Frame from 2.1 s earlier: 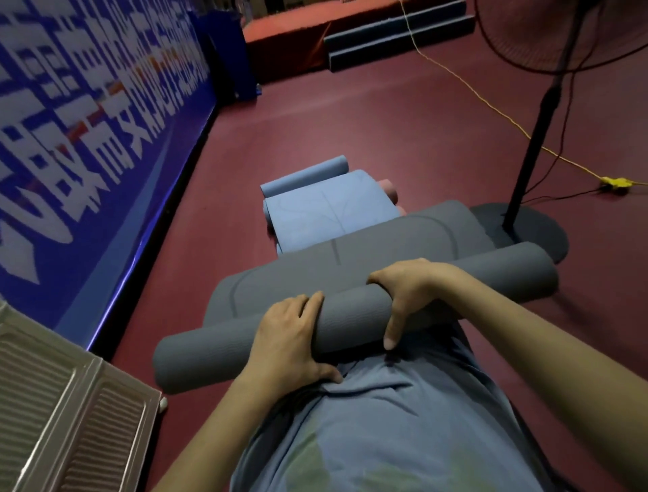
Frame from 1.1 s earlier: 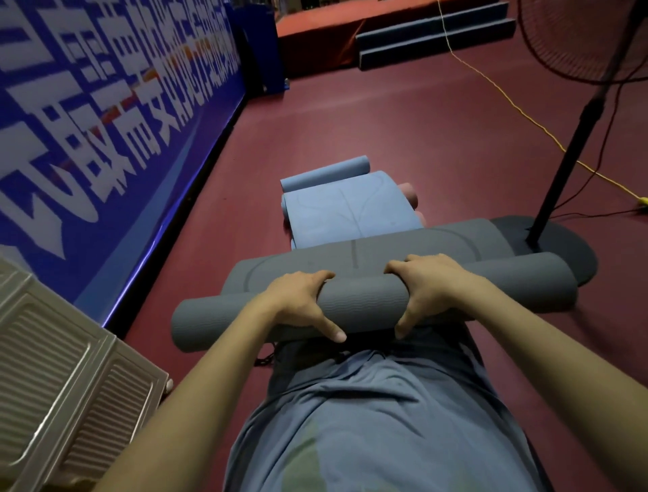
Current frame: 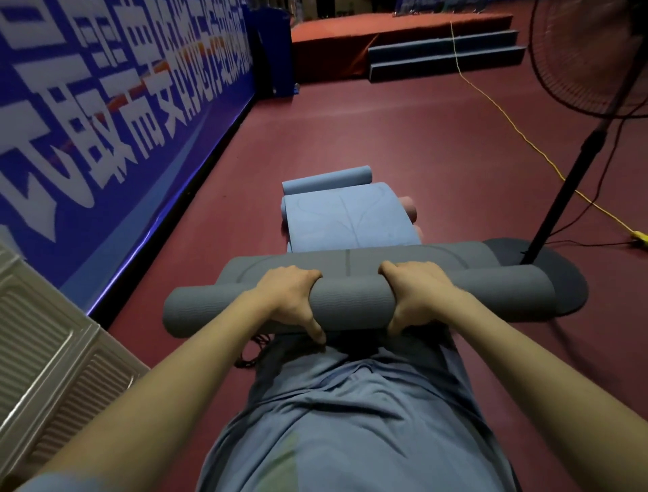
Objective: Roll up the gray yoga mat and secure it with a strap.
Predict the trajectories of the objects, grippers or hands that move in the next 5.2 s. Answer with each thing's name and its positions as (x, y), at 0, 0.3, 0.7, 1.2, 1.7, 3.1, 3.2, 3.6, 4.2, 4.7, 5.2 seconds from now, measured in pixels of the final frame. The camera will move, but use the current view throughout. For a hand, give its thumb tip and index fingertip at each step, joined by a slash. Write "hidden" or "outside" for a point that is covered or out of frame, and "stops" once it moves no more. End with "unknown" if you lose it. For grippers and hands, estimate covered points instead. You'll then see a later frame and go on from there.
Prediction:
gray yoga mat: (352, 298) (352, 295) (353, 291) (349, 286) (349, 278) (353, 332) (350, 331) (348, 328) (355, 310) (353, 305) (353, 294)
left hand: (327, 341)/(321, 288) (333, 348)/(319, 274) (327, 330)/(316, 282) (334, 331)/(319, 262) (323, 313)/(316, 269) (334, 379)/(327, 322) (333, 375)/(323, 315) (320, 382)/(313, 321) (334, 367)/(317, 301) (335, 346)/(320, 300) (343, 347)/(323, 290)
right hand: (389, 334)/(388, 284) (387, 329)/(379, 277) (382, 325)/(375, 273) (385, 317)/(369, 265) (377, 307)/(367, 258) (391, 371)/(391, 325) (392, 366)/(390, 325) (385, 377)/(383, 312) (382, 351)/(378, 289) (376, 348)/(380, 287) (377, 331)/(375, 282)

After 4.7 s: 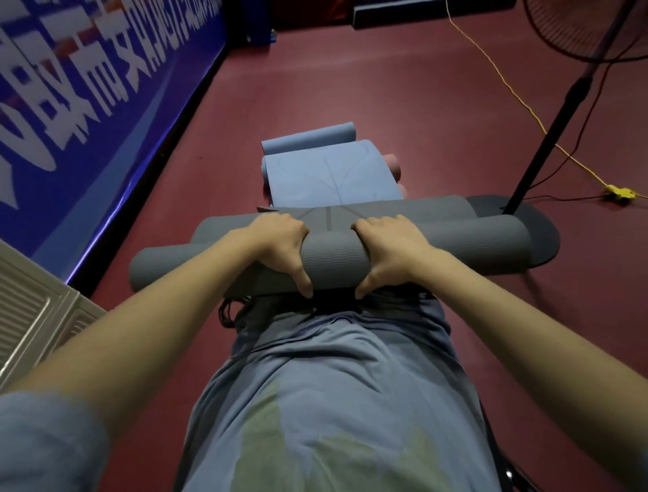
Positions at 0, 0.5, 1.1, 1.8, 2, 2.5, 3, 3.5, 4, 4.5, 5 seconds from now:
gray yoga mat: (332, 258) (332, 247) (332, 242) (329, 238) (333, 237) (333, 233) (342, 268) (348, 303) (343, 289) (337, 277) (334, 265)
left hand: (315, 296)/(300, 254) (323, 298)/(303, 245) (320, 283)/(303, 241) (314, 274)/(302, 232) (325, 276)/(308, 230) (318, 271)/(303, 226) (323, 309)/(311, 268) (320, 354)/(320, 298) (321, 316)/(328, 254) (314, 348)/(309, 264) (317, 315)/(309, 246)
right hand: (355, 297)/(359, 240) (356, 281)/(354, 235) (346, 276)/(356, 231) (338, 273)/(346, 223) (344, 267)/(350, 220) (349, 261)/(345, 211) (379, 304)/(365, 246) (375, 353)/(366, 285) (357, 346)/(362, 270) (356, 327)/(361, 266) (353, 307)/(352, 249)

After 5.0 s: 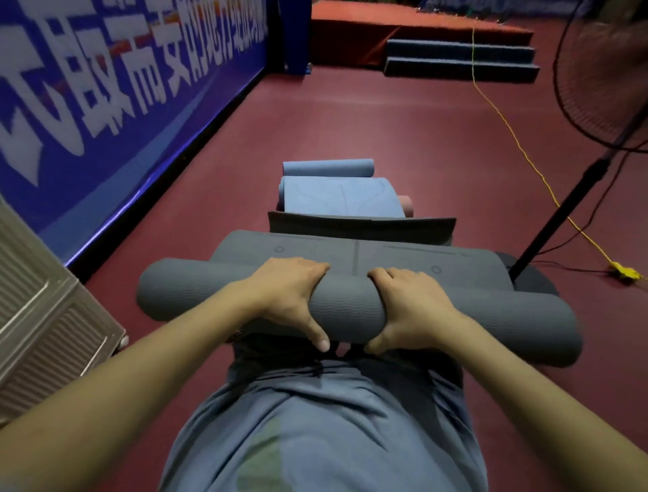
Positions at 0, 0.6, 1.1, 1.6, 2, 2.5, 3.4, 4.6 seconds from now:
gray yoga mat: (351, 302) (344, 289) (353, 280) (364, 271) (355, 268) (367, 266) (368, 308) (363, 281)
left hand: (328, 352)/(328, 278) (301, 323)/(302, 279) (324, 328)/(326, 238) (335, 303)/(332, 252) (317, 307)/(316, 239) (325, 296)/(332, 241) (310, 332)/(319, 301) (315, 328)/(320, 261)
right hand: (365, 350)/(370, 288) (363, 342)/(368, 265) (370, 320)/(371, 266) (401, 318)/(388, 247) (389, 303)/(373, 246) (404, 299)/(398, 245) (420, 334)/(408, 285) (404, 328)/(406, 272)

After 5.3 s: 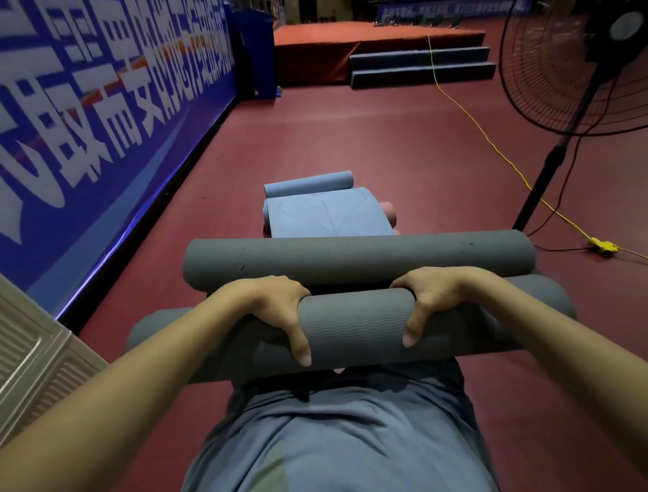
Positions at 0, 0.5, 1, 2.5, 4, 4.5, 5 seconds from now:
gray yoga mat: (352, 320) (349, 293) (348, 288) (343, 292) (349, 301) (345, 293) (358, 320)
left hand: (306, 362)/(312, 320) (307, 290)/(305, 270) (310, 337)/(304, 277) (312, 328)/(303, 262) (305, 300)/(309, 268) (310, 337)/(310, 272) (300, 341)/(313, 310)
right hand: (409, 343)/(390, 309) (385, 267)/(392, 272) (379, 261)/(401, 271) (378, 247)/(393, 273) (391, 264)/(394, 277) (378, 248)/(393, 268) (368, 267)/(382, 278)

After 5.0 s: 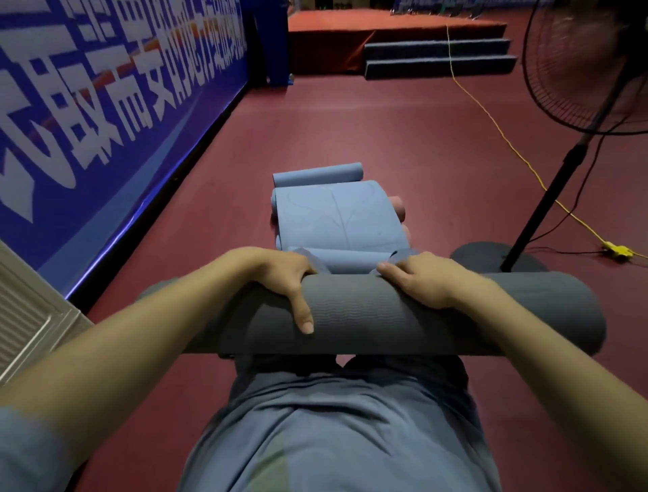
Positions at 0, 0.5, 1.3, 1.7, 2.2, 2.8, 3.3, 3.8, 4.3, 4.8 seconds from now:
gray yoga mat: (364, 313) (368, 276) (327, 171) (342, 217) (358, 263) (347, 259) (335, 270) (369, 310) stops
left hand: (306, 331)/(319, 300) (334, 340)/(305, 357) (350, 220)/(334, 197) unknown
right hand: (378, 260)/(390, 272) (354, 311)/(352, 245) unknown

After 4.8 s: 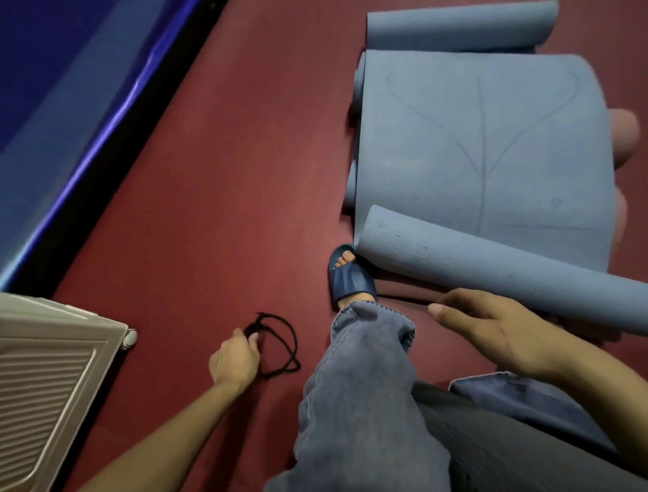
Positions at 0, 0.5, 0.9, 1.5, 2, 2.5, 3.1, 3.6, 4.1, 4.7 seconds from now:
gray yoga mat: (516, 446) (516, 446) (516, 446) (516, 446) outside hidden hidden hidden hidden hidden
black cord strap: (273, 345) outside hidden outside (402, 489) hidden outside outside outside outside
left hand: (251, 334)/(241, 343) outside unknown
right hand: (428, 305)/(431, 314) outside/(499, 477) unknown

